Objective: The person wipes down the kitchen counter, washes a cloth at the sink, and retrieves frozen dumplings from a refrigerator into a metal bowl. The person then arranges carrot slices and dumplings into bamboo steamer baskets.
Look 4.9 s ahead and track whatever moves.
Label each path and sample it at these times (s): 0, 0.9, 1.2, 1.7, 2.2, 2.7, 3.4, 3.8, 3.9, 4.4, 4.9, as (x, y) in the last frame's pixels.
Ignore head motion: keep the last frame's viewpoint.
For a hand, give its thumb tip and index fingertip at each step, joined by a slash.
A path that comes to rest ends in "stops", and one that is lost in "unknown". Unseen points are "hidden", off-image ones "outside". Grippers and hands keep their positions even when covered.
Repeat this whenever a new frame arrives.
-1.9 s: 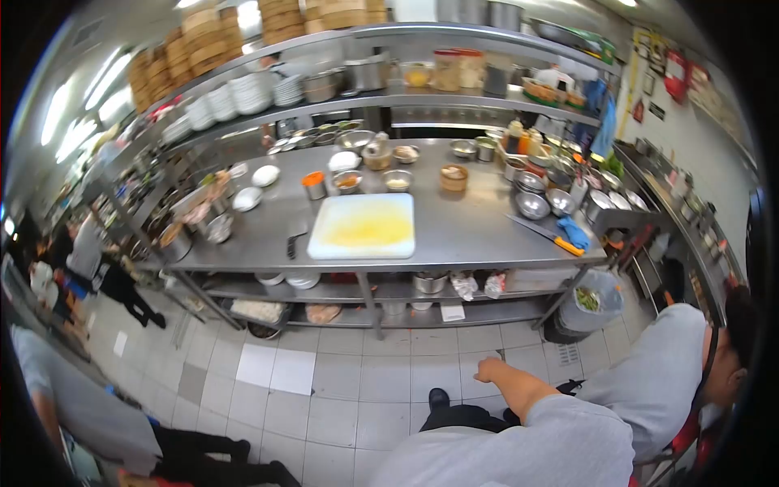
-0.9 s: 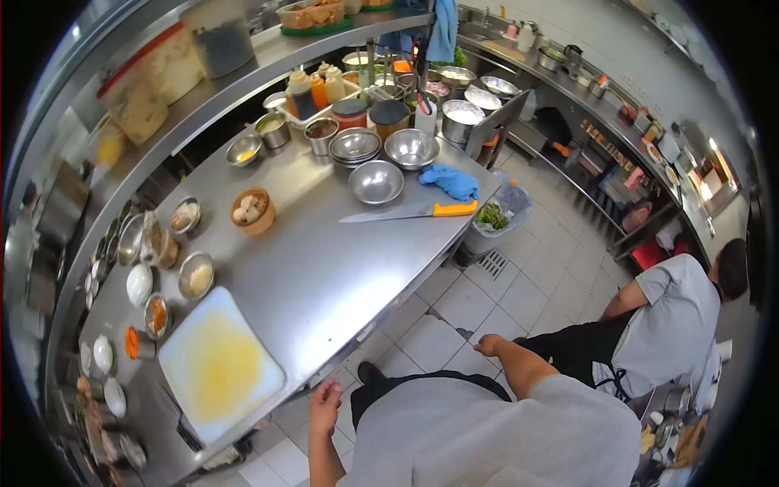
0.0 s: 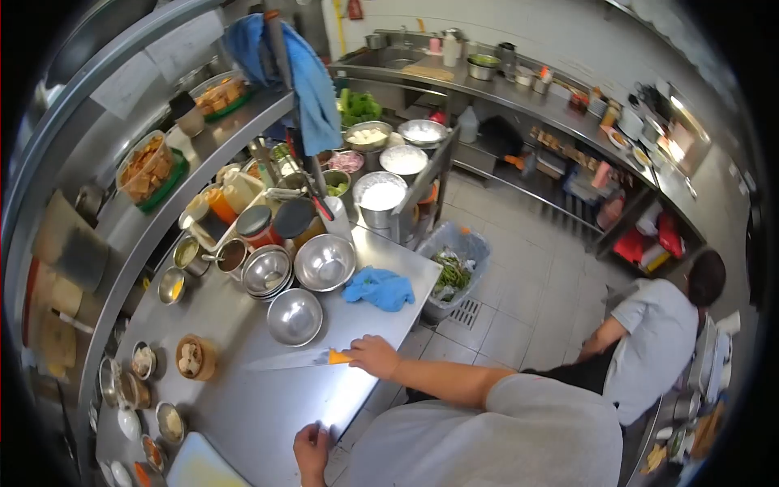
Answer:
white paper order ticket: (125, 88) (137, 102) (112, 337) hidden hidden hidden hidden hidden hidden hidden hidden
white paper order ticket: (183, 49) (183, 49) hidden hidden hidden hidden (178, 45) (102, 167) (49, 247) hidden hidden
white paper order ticket: hidden hidden hidden hidden hidden hidden (184, 41) (106, 165) (52, 244) hidden hidden
left hand: (322, 429)/(315, 424) (120, 123)/(129, 125) (103, 366)/(81, 346) unknown
right hand: (354, 364)/(345, 351) (367, 310)/(368, 283) (367, 312)/(366, 286) (364, 315)/(366, 289) (370, 314)/(375, 296) (368, 322)/(374, 301) stops

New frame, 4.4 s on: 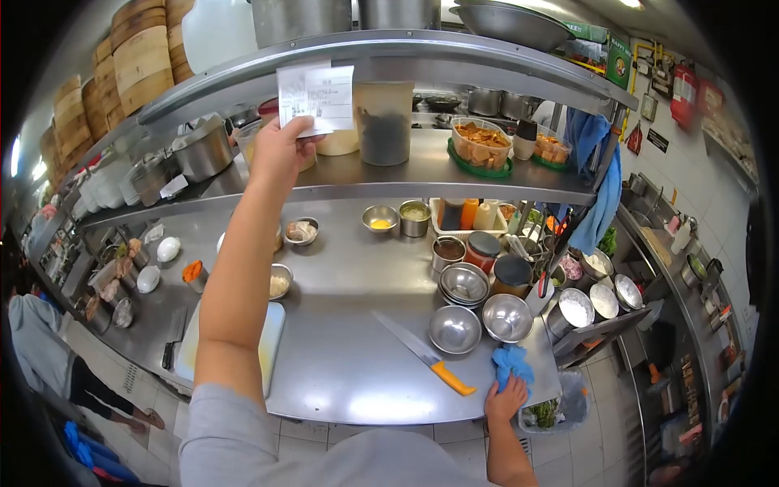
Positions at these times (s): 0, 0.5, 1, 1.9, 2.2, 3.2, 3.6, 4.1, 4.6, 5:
blue cleaning cloth: (512, 364) (512, 364) (512, 364) (512, 364) (512, 364) (318, 364) (359, 396) (375, 376) (412, 391) (344, 376)
white paper order ticket: (324, 100) (324, 86) (348, 82) (350, 83) stops
left hand: (307, 117)/(308, 113) (309, 95)/(308, 93) (358, 93)/(351, 92) (353, 94)/(345, 94) (357, 92)/(351, 91) (312, 362)/(311, 343) (365, 408)/(355, 382) (373, 366)/(378, 346) (400, 399)/(410, 380) (327, 382)/(325, 363)
right hand: (497, 382)/(513, 372) (497, 381)/(514, 372) (497, 381)/(514, 371) (496, 381)/(513, 371) (497, 381)/(513, 371) (408, 404)/(412, 389) (432, 409)/(436, 398) (422, 402)/(431, 376) (454, 383)/(454, 367) (453, 383)/(453, 368)

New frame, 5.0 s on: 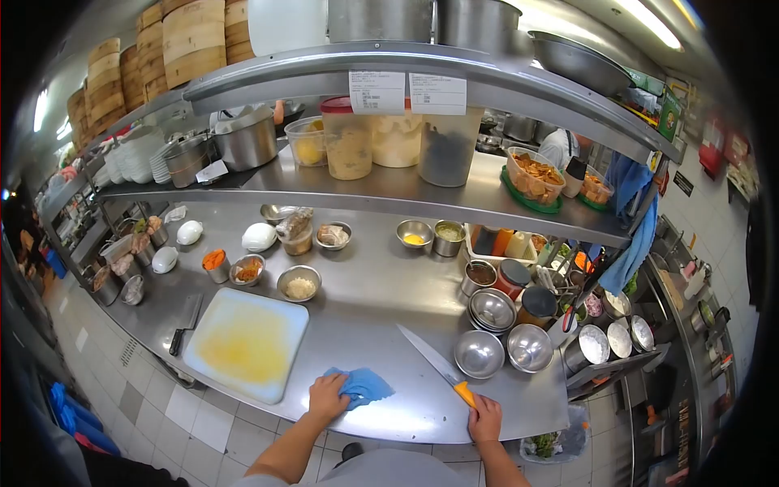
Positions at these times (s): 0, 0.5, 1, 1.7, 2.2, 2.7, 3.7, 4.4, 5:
blue cleaning cloth: (360, 387) (359, 386) (358, 386) (358, 386) (359, 386) (358, 386) hidden (367, 387) (498, 405)
right hand: (473, 407)/(476, 392) (473, 406)/(475, 391) (472, 407)/(475, 391) (473, 406)/(476, 391) (472, 406)/(475, 391) (473, 407)/(476, 391) (473, 407)/(476, 391) (401, 394)/(408, 371) (494, 420)/(494, 404)

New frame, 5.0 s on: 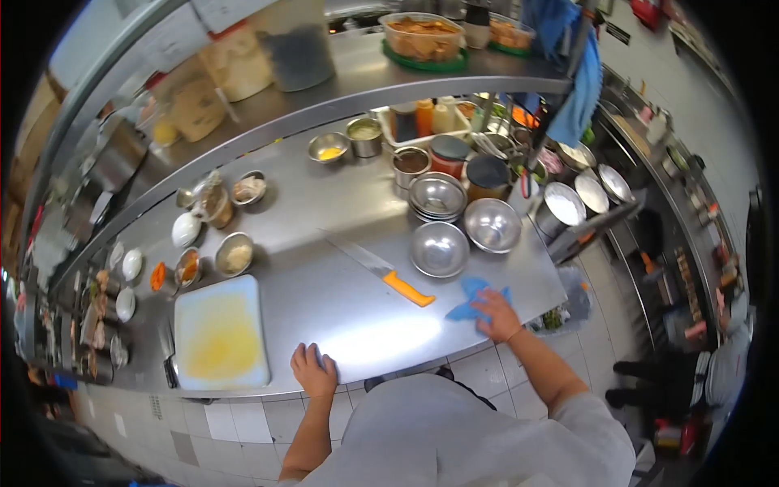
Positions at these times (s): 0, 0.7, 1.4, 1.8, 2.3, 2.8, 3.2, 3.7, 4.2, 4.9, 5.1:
yellow-handled knife: (377, 268) (377, 268) (377, 268) (377, 268) (377, 268) (377, 268) (377, 268) (354, 261) (442, 282) (584, 271) (598, 272)
blue cleaning cloth: (478, 301) (537, 272) (537, 272) (537, 272) (537, 272) (537, 272) (528, 273) (300, 342) (269, 271) (555, 284) (565, 288)
empty steel bowl: (438, 250) (437, 249) (440, 192) (415, 239) (486, 205) (477, 199) stops
stack of steel bowls: (436, 197) (436, 197) (436, 197) (412, 247) (483, 212) (476, 207) stops
left hand: (325, 355)/(312, 344) (326, 354)/(314, 344) (324, 355)/(313, 344) (325, 355)/(315, 344) (322, 356)/(310, 345) (318, 358)/(307, 347) (320, 356)/(309, 345) (293, 338)/(312, 326) (289, 277)/(274, 264) (555, 299)/(561, 288) (550, 293)/(553, 280)
right hand: (481, 317)/(474, 301) (461, 268)/(456, 256) (441, 220)/(441, 212) (414, 273)/(415, 267) (468, 245)/(473, 235) (460, 239)/(465, 218) (512, 278)/(520, 269) (376, 299)/(380, 275) (465, 339)/(469, 333) (585, 313)/(587, 309) (594, 308)/(596, 304)

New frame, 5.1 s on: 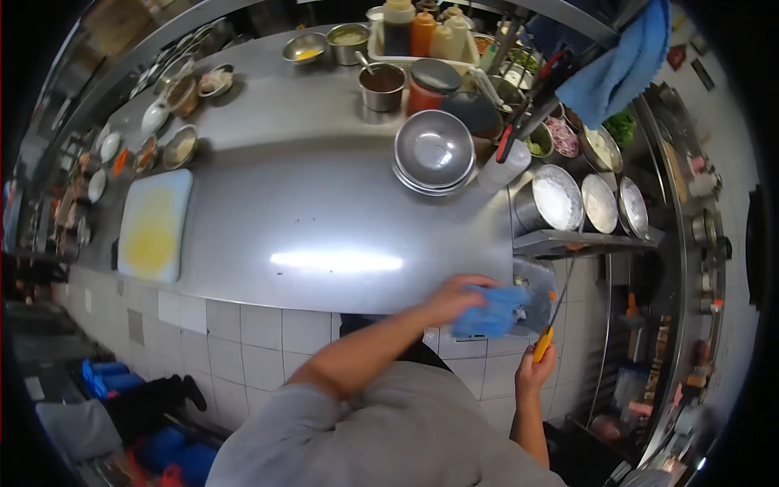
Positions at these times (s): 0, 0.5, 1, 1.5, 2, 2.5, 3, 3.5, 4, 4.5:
yellow-handled knife: (557, 307) (550, 284) (565, 287) (474, 252) (518, 280) (549, 323) (548, 289) (319, 269) (196, 336) (238, 236)
blue cleaning cloth: (491, 312) (229, 243) (479, 293) (181, 323) (241, 134) (441, 208) (491, 284) (268, 334) (173, 336) (145, 333)
left hand: (475, 303)/(490, 287) (248, 236)/(237, 232) (488, 304)/(498, 286) (174, 301)/(171, 303) (277, 135)/(267, 124) (465, 222)/(463, 197) (485, 318)/(501, 297) (251, 307)/(265, 303) (178, 327)/(175, 324) (154, 327)/(148, 327)
right hand: (531, 345)/(536, 342) (524, 343)/(527, 340) (522, 354)/(526, 352) (477, 333)/(483, 327) (473, 348)/(480, 345) (507, 381)/(515, 381) (526, 358)/(538, 356) (380, 326)/(396, 310) (237, 348)/(240, 330) (268, 281)/(279, 265)

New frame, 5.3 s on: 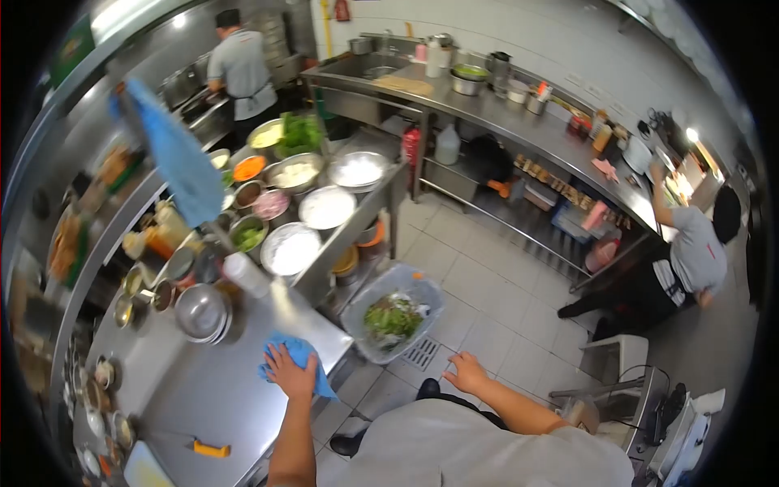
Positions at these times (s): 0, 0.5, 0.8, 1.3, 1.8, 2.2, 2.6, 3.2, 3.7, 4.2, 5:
blue cleaning cloth: (298, 364) (332, 318) (477, 203) (556, 139) (438, 91) (437, 85) (370, 65) (377, 61) (381, 75) (367, 56) (384, 70)
left hand: (311, 356)/(280, 345) (346, 317)/(322, 309) (476, 202)/(462, 190) (461, 144)/(450, 142) (421, 105)/(411, 103) (354, 80)/(347, 78) (370, 63)/(369, 67) (377, 63)/(373, 56) (381, 79)/(381, 80) (366, 54)/(372, 59) (378, 73)/(379, 74)
right hand: (442, 371)/(448, 353) (485, 311)/(482, 304) (489, 197)/(478, 208) (550, 130)/(560, 134) (439, 93)/(442, 89) (433, 82)/(435, 84) (379, 60)/(377, 62) (371, 65)/(376, 64) (372, 63)/(377, 64) (366, 50)/(366, 52) (375, 71)/(386, 64)

